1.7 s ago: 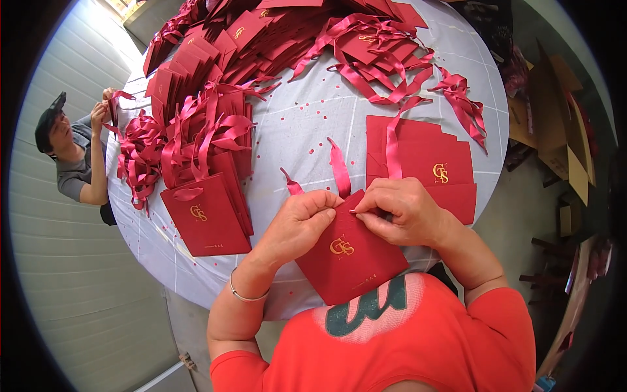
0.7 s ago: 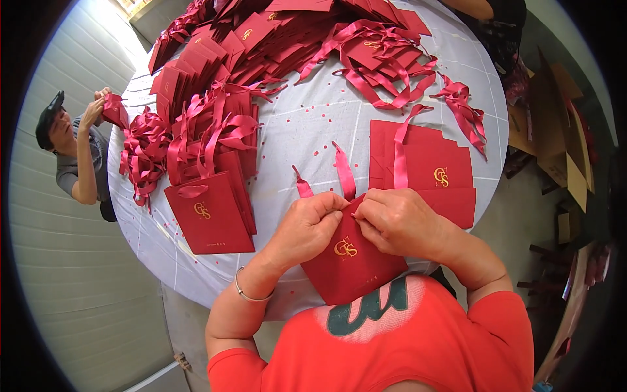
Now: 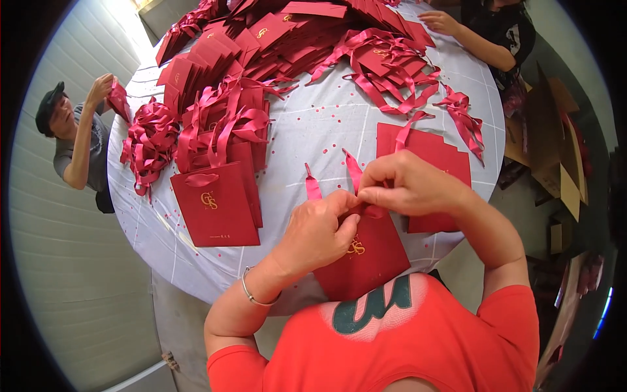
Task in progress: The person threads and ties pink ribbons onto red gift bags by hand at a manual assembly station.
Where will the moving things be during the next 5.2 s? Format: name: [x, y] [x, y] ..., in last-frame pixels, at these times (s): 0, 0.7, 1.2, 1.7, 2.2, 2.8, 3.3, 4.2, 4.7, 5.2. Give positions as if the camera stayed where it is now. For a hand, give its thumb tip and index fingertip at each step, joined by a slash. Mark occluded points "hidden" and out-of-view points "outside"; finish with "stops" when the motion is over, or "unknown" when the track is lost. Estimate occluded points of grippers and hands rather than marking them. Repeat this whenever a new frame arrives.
red gift bag with gold logo: [362, 255] [369, 258] [369, 255] [365, 253] [364, 254] [361, 253] [363, 254] [359, 255] [351, 259] [351, 261]
pink satin ribbon: [402, 143] [385, 203] [376, 202] [371, 206] [373, 205] [384, 224] [402, 225] [355, 200] [345, 201] [347, 201]
left hand: [353, 214]/[354, 205] [362, 222]/[359, 212] [362, 221]/[356, 210] [360, 217]/[351, 207] [358, 215]/[354, 200] [361, 213]/[352, 205] [362, 213]/[360, 203] [318, 225]/[325, 217] [316, 227]/[323, 226] [321, 227]/[327, 230]
right hand: [365, 201]/[366, 197] [354, 186]/[348, 170] [347, 147]/[346, 135] [384, 149]/[397, 149] [390, 195]/[393, 171] [411, 271]/[400, 255] [429, 267]/[417, 243] [367, 206]/[366, 200] [349, 231]/[345, 220] [346, 237]/[344, 232]

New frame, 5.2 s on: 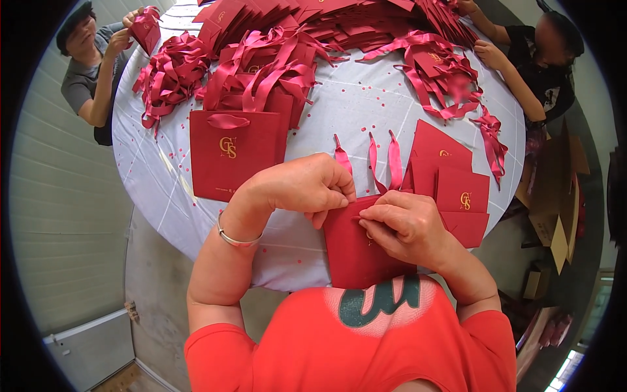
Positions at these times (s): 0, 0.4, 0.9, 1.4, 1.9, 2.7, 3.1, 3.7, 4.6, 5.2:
red gift bag with gold logo: [364, 247] [362, 247] [362, 247] [362, 247] [361, 249] [362, 248] [361, 249] [366, 245] [364, 248] [379, 242]
pink satin ribbon: [378, 184] [378, 185] [378, 184] [378, 185] [377, 184] [375, 183] [374, 184] [375, 184] [376, 182] [371, 157]
left hand: [342, 205]/[347, 210] [344, 205]/[347, 209] [343, 202]/[347, 208] [340, 204]/[344, 209] [338, 203]/[345, 207] [339, 201]/[346, 205] [336, 198]/[345, 198] [339, 201]/[344, 208] [349, 203]/[350, 207] [355, 213]/[358, 211]
right hand: [367, 222]/[368, 215] [368, 226]/[370, 222] [362, 221]/[372, 224] [365, 222]/[375, 223] [365, 221]/[369, 219] [365, 223]/[369, 220] [366, 218]/[371, 216] [376, 206]/[380, 203] [369, 216]/[372, 216] [376, 203]/[379, 190]

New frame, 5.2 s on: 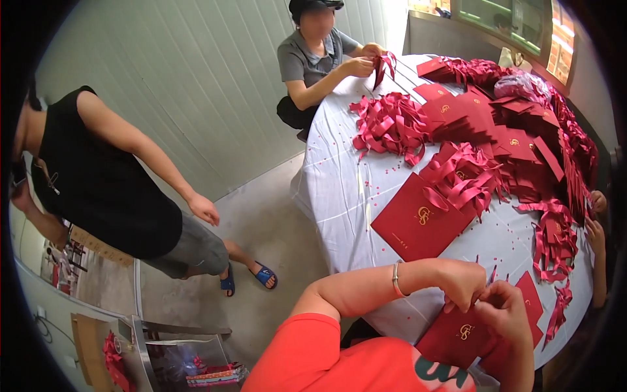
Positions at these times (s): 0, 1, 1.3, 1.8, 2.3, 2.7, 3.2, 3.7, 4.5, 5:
red gift bag with gold logo: [458, 335] [440, 342] [439, 341] [442, 340] [443, 335] [440, 335] [439, 332] [452, 309] [426, 206] [390, 225]
pink satin ribbon: [492, 276] [450, 344] [457, 346] [468, 308] [465, 308] [464, 310] [463, 306] [477, 288] [442, 179] [405, 199]
left hand: [460, 307]/[460, 308] [452, 313]/[463, 303] [450, 318]/[461, 312] [456, 313]/[459, 311] [461, 297]/[463, 290] [467, 297]/[443, 284] [466, 290]/[455, 284] [483, 265]/[477, 261] [376, 129]/[379, 150] [393, 136]/[383, 160]
right hand: [476, 308]/[482, 301] [457, 308]/[457, 297] [457, 307]/[459, 294] [482, 265]/[491, 257] [505, 287]/[507, 288] [493, 314]/[499, 311] [482, 317]/[491, 311] [486, 313]/[500, 301] [455, 199]/[459, 196] [433, 219]/[437, 218]

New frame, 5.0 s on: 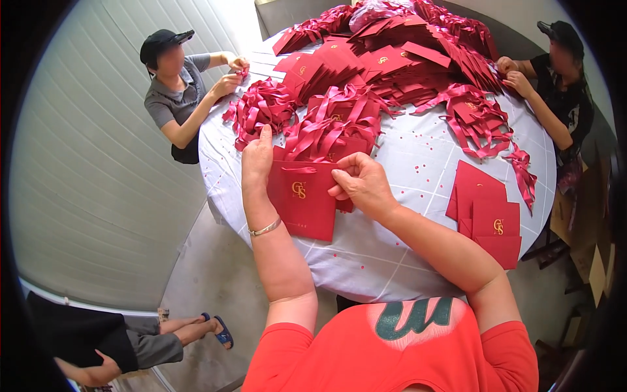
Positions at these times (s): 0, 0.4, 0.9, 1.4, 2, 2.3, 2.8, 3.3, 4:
red gift bag with gold logo: [302, 199] [294, 203] [310, 173] [307, 186] [310, 199] stops
pink satin ribbon: [299, 170] [293, 173] [305, 143] [308, 159] [314, 173] stops
red gift bag with gold logo: [496, 233] [496, 233] [496, 233] [496, 233] [496, 233] [495, 239] [477, 192] [456, 195] hidden
left hand: [261, 124]/[269, 148] [271, 129]/[267, 151] [284, 124]/[279, 135] [293, 129]/[285, 140] [313, 120]/[293, 109] [388, 161]/[390, 138] [422, 215]/[431, 196] [419, 165]/[422, 176] [434, 199]/[425, 192]
right hand: [332, 171]/[337, 168] [324, 227]/[334, 214] [331, 183]/[339, 183] [344, 209]/[362, 178] [454, 228]/[460, 195] [484, 285]/[497, 236] [470, 219]/[486, 178] [447, 245]/[449, 197] [420, 257]/[416, 221]

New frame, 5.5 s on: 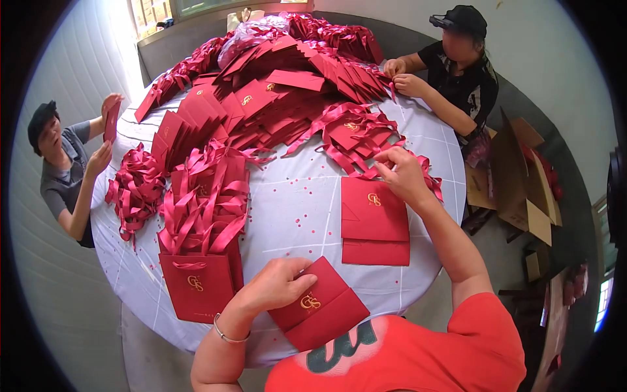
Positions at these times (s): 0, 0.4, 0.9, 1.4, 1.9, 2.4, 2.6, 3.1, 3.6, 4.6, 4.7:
red gift bag with gold logo: [317, 305] [315, 307] [315, 301] [317, 304] [315, 303] [314, 304] [315, 305] [316, 307] [314, 308] [334, 315] [334, 314]
pink satin ribbon: hidden [375, 156] [339, 199] [353, 210] [351, 211] [350, 212] [351, 213] [346, 219] [333, 216] [356, 288] [357, 288]
left hand: [314, 277]/[313, 274] [315, 279]/[313, 274] [315, 272]/[324, 270] [314, 274]/[322, 275] [309, 273]/[317, 277] [309, 273]/[316, 276] [309, 274]/[316, 275] [309, 274]/[315, 272] [309, 271]/[313, 267] [330, 293]/[327, 282] [330, 293]/[326, 282]
right hand: [376, 166]/[376, 160] [356, 143]/[361, 137] [348, 243]/[343, 236] [338, 276]/[339, 272] [337, 279]/[338, 276] [336, 275]/[333, 271] [332, 279]/[331, 276] [332, 280]/[330, 274] [323, 275]/[326, 264] [334, 278]/[316, 272] [335, 280]/[315, 274]

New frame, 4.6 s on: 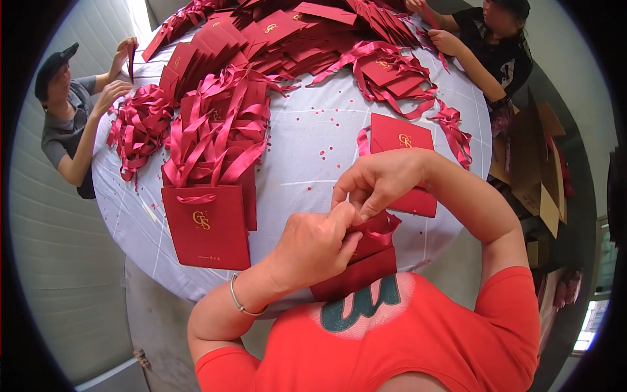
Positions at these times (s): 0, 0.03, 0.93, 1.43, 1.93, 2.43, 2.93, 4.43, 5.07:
red gift bag with gold logo: [361, 261] [361, 261] [355, 254] [347, 251] [346, 251] [346, 250] [345, 250] [345, 254] [341, 260]
pink satin ribbon: [382, 233] [383, 233] [368, 181] [387, 177] [404, 185] [393, 216] [404, 239] [343, 200] [340, 200]
left hand: [355, 236]/[353, 223] [354, 235]/[353, 223] [349, 224]/[343, 212] [346, 220]/[343, 205] [346, 218]/[341, 210] [343, 215]/[336, 211] [340, 213]/[335, 210] [304, 224]/[316, 229] [309, 226]/[316, 230]
right hand: [360, 220]/[339, 211] [360, 222]/[339, 214] [367, 175]/[378, 174] [405, 150]/[396, 125] [422, 183]/[426, 149] [446, 230]/[452, 223] [449, 272]/[450, 266] [357, 205]/[353, 197] [334, 236]/[335, 230]

